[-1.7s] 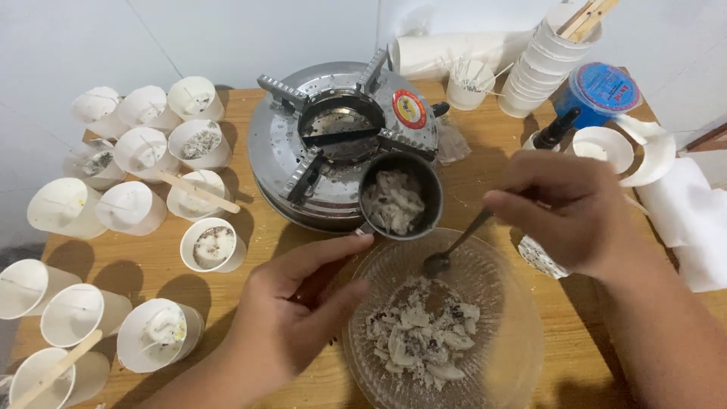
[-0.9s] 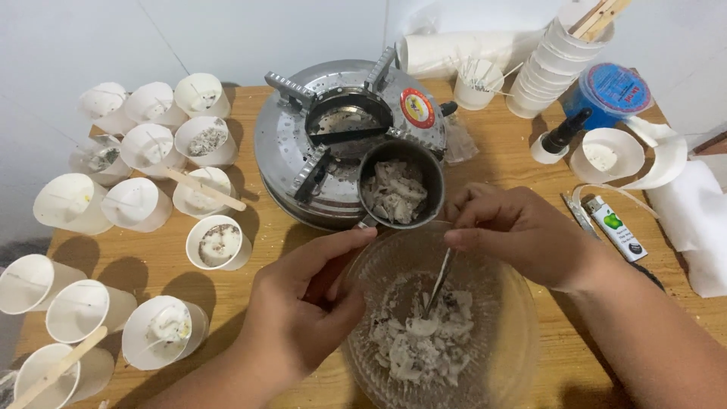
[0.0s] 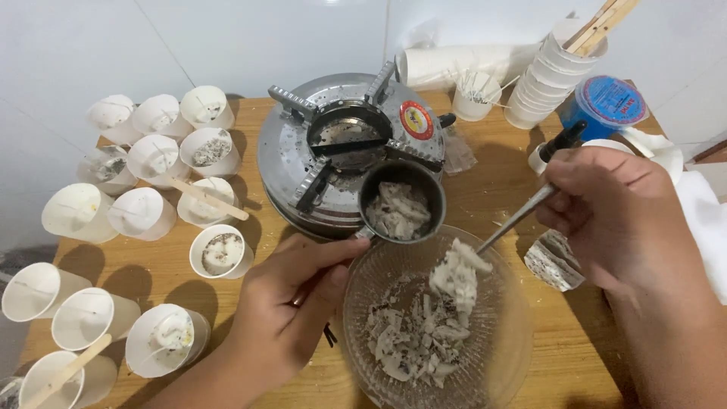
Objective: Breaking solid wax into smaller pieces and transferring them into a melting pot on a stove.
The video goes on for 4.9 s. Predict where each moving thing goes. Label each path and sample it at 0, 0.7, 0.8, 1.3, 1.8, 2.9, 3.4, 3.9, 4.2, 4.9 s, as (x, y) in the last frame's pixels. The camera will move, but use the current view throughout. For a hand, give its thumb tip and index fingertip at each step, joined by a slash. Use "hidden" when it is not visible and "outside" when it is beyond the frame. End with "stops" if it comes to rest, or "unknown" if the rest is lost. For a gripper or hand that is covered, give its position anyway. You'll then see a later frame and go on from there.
small metal melting pot with wooden handle: (401, 202) (430, 237) (426, 235) (422, 234) (421, 233) (420, 234) (420, 234) (428, 238) (428, 229) (416, 205)
long metal spoon: (505, 227) (515, 210) (508, 220) (506, 224) (505, 236) (496, 253) (500, 236) (485, 245) (472, 266) (433, 269)
clear ribbed bowl of wax pieces: (435, 322) (435, 322) (435, 322) (435, 322) (435, 322) (435, 322) (435, 322) (435, 322) (451, 337) (449, 339)
left hand: (339, 269)/(362, 242) (351, 295)/(379, 276) (351, 292)/(377, 274) (346, 291)/(374, 277) (346, 291)/(372, 275) (342, 290)/(370, 276) (345, 290)/(370, 274) (346, 296)/(369, 275) (348, 293)/(374, 268) (338, 288)/(366, 276)
right hand: (555, 173)/(572, 199) (611, 214)/(601, 209) (626, 233)/(596, 213) (610, 244)/(588, 222) (588, 266)/(583, 254) (572, 264)/(559, 247) (625, 234)/(588, 231) (496, 207)/(534, 237) (471, 218)/(485, 238) (451, 240)/(444, 248)

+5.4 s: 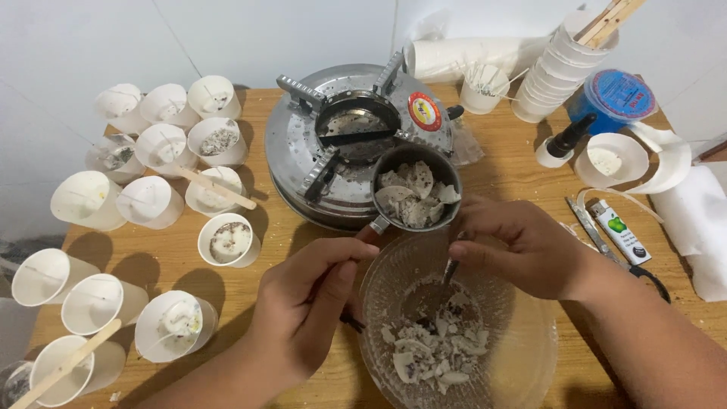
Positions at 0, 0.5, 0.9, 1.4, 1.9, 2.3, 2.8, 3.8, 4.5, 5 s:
small metal melting pot with wooden handle: (416, 187) (410, 184) (410, 185) (408, 185) (407, 185) (410, 186) (439, 214) (440, 221) (446, 224) (438, 216)
long metal spoon: (451, 269) (447, 268) (452, 274) (443, 259) (439, 280) (451, 271) (535, 220) (544, 229) (514, 212) (507, 229)
left hand: (345, 266)/(372, 256) (341, 260)/(368, 251) (341, 261)/(366, 252) (341, 261)/(367, 250) (339, 259)/(366, 250) (338, 261)/(365, 251) (359, 281)/(383, 277) (353, 280)/(375, 279) (355, 287)/(380, 287) (349, 280)/(371, 278)
right hand: (454, 249)/(451, 268) (455, 241)/(472, 262) (456, 242)/(468, 262) (450, 234)/(443, 250) (446, 255)/(456, 274) (459, 232)/(469, 258) (563, 162)/(551, 172) (708, 255)/(623, 224) (617, 246)/(583, 218) (582, 273)/(565, 254)

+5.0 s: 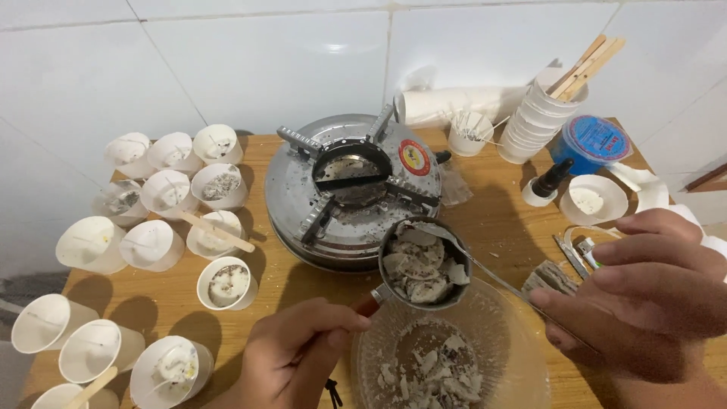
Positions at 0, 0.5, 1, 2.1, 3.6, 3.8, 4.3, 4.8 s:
small metal melting pot with wooden handle: (425, 264) (422, 265) (432, 269) (432, 267) (437, 278) (447, 298) (452, 307) (444, 296)
long metal spoon: (491, 275) (495, 257) (489, 281) (469, 332) (525, 311) (527, 267) (515, 262) (513, 265)
clear ribbed bowl of wax pieces: (451, 357) (451, 357) (451, 357) (471, 380) (453, 373) stops
left hand: (340, 328)/(362, 325) (340, 329)/(362, 328) (341, 335)/(368, 325) (353, 331)/(375, 324) (346, 333)/(369, 334) (357, 348)/(376, 351) (355, 353)/(373, 353) (347, 342)/(363, 345)
right hand: (561, 319)/(545, 300) (595, 298)/(567, 282) (498, 253)/(540, 270) (466, 310)/(464, 333) (534, 246)/(552, 284) (561, 217)/(551, 231) (588, 241)/(567, 229) (619, 251)/(579, 242)

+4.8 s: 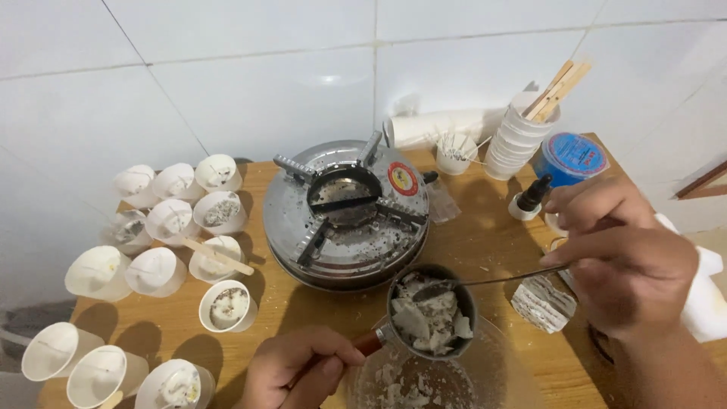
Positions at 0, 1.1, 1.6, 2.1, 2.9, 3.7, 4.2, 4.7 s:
small metal melting pot with wooden handle: (432, 311) (326, 221) (308, 213) (323, 213) (347, 218) (309, 203) (276, 297) (293, 321)
long metal spoon: (494, 279) (445, 343) stops
round steel stove: (345, 210) (345, 210) (345, 210) (345, 220) (364, 231) stops
left hand: (341, 360)/(357, 362) (244, 290)/(252, 284) (262, 289)/(268, 286) (271, 289)/(277, 286) (281, 290)/(290, 289) (262, 296)/(269, 286) (184, 376)/outside unknown
right hand: (582, 263)/(550, 256) (452, 309)/(472, 312) (448, 226)/(456, 222) (394, 231)/(394, 172) (420, 254)/(424, 192) (485, 248)/(472, 198) (575, 213)/(560, 171) (546, 235)/(572, 256)

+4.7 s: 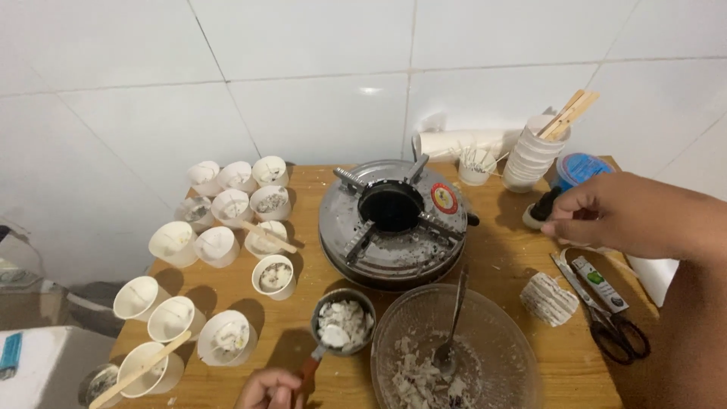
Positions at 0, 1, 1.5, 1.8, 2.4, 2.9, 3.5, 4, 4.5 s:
small metal melting pot with wooden handle: (338, 277) (353, 318) stops
right hand: (552, 231)/(574, 250) (629, 218)/(628, 228) (636, 197)/(652, 210) (637, 192)/(652, 195) (645, 202)/(660, 197) (691, 300)/(686, 274) outside (702, 217)/(710, 219) (622, 218)/(621, 219)

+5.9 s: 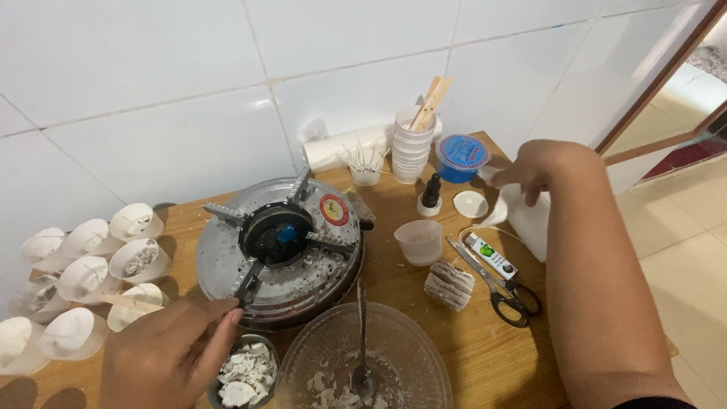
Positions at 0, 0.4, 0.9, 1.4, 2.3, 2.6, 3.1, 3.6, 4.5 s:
torn paper cup with base attached: (496, 201) (497, 200) (525, 165) (372, 244) (89, 305) (99, 308) (168, 282) (191, 262) (41, 236)
thin curved paper strip: (491, 227) (491, 227) (491, 227) hidden hidden hidden (473, 173) (457, 178) (273, 220)
left hand: (230, 311)/(232, 309) (232, 312)/(233, 307) (226, 311)/(228, 306) (230, 299)/(221, 205) (144, 287)/(139, 221) (175, 284)/(180, 227) (208, 253)/(222, 220) (210, 235)/(225, 218) (55, 212)/(90, 184)
right hand: (487, 182)/(525, 200) (500, 180)/(521, 197) (534, 145)/(554, 163) (418, 193)/(421, 210) (453, 243)/(489, 242) (453, 231)/(472, 240) (482, 182)/(484, 181) (462, 178)/(462, 177) (290, 192)/(279, 208)

